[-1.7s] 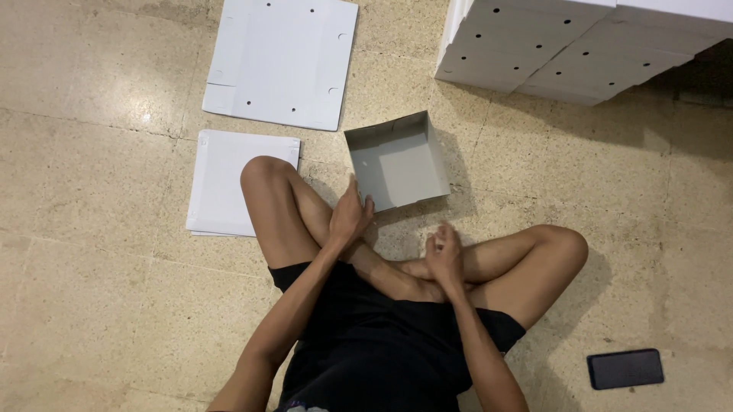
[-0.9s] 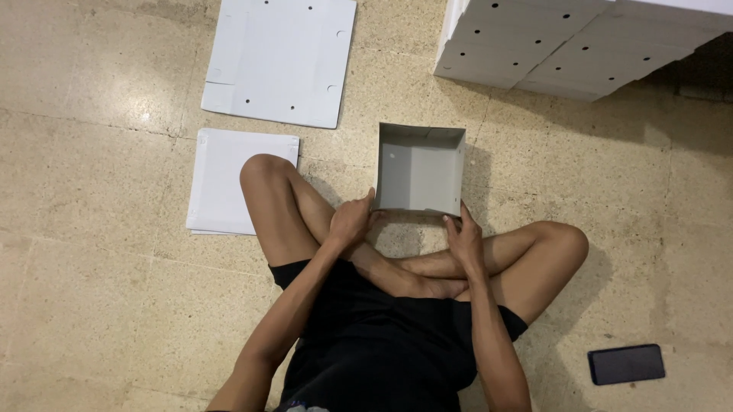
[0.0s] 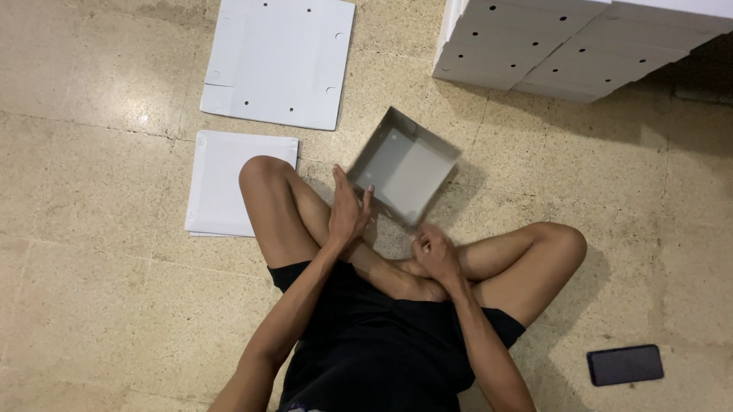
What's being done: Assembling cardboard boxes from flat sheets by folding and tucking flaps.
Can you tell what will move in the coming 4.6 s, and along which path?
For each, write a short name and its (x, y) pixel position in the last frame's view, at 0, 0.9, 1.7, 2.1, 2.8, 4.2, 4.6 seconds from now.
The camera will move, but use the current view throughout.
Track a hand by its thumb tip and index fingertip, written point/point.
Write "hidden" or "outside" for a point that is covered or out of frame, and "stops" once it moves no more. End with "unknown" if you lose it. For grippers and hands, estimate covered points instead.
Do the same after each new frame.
open cardboard box with gray interior: (403, 167) (416, 176) (413, 167) (394, 160) (417, 174) stops
left hand: (369, 186)/(335, 164) (386, 222)/(370, 180) (374, 189)/(346, 166) (362, 197)/(349, 170) (371, 211)/(370, 193) (374, 218)/(363, 188) (374, 210)/(364, 194)
right hand: (415, 239)/(417, 233) (441, 222)/(456, 202) (432, 229)/(438, 217) (432, 223)/(454, 208) (441, 217)/(451, 200) stops

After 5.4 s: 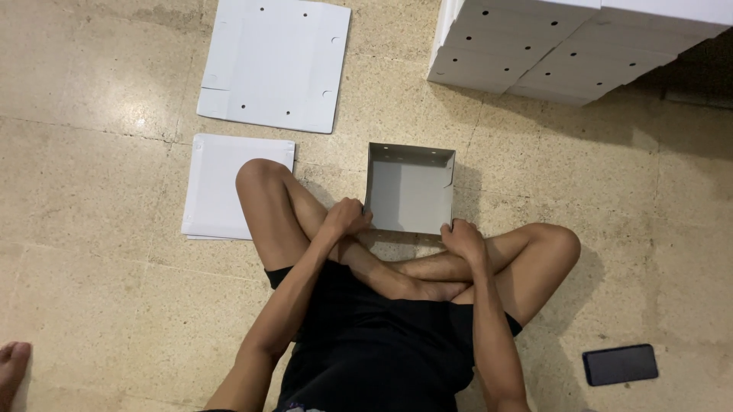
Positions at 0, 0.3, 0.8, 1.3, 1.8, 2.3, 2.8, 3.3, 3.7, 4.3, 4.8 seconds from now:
open cardboard box with gray interior: (410, 191) (408, 193) (408, 192) (409, 193) (412, 194) (409, 191) (410, 190) (411, 189) (410, 187) (415, 160) (418, 142)
left hand: (366, 213)/(355, 219) (362, 217)/(352, 221) (358, 211)/(354, 219) (359, 209)/(355, 217) (367, 216)/(354, 219) (374, 152)/(369, 161) (370, 155)/(371, 163) (371, 156)/(373, 164) (372, 152)/(373, 157) (378, 128)/(378, 131) (379, 111)/(379, 114)
right hand: (446, 225)/(452, 238) (445, 229)/(451, 243) (444, 229)/(451, 238) (441, 227)/(455, 228) (440, 226)/(456, 228) (449, 166)/(453, 172) (450, 161)/(449, 175) (452, 162)/(451, 173) (451, 160)/(452, 170) (457, 137)/(458, 145) (460, 117)/(460, 125)

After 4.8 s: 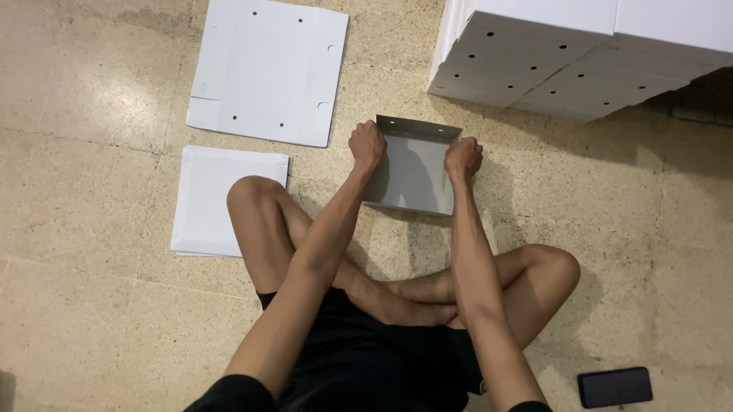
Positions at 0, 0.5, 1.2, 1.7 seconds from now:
left hand: (373, 133)/(373, 135) (372, 118)/(373, 122) (374, 143)/(360, 128) (375, 142)/(366, 134)
right hand: (458, 143)/(458, 150) (461, 128)/(459, 134) (448, 157)/(462, 155) (440, 160)/(453, 159)

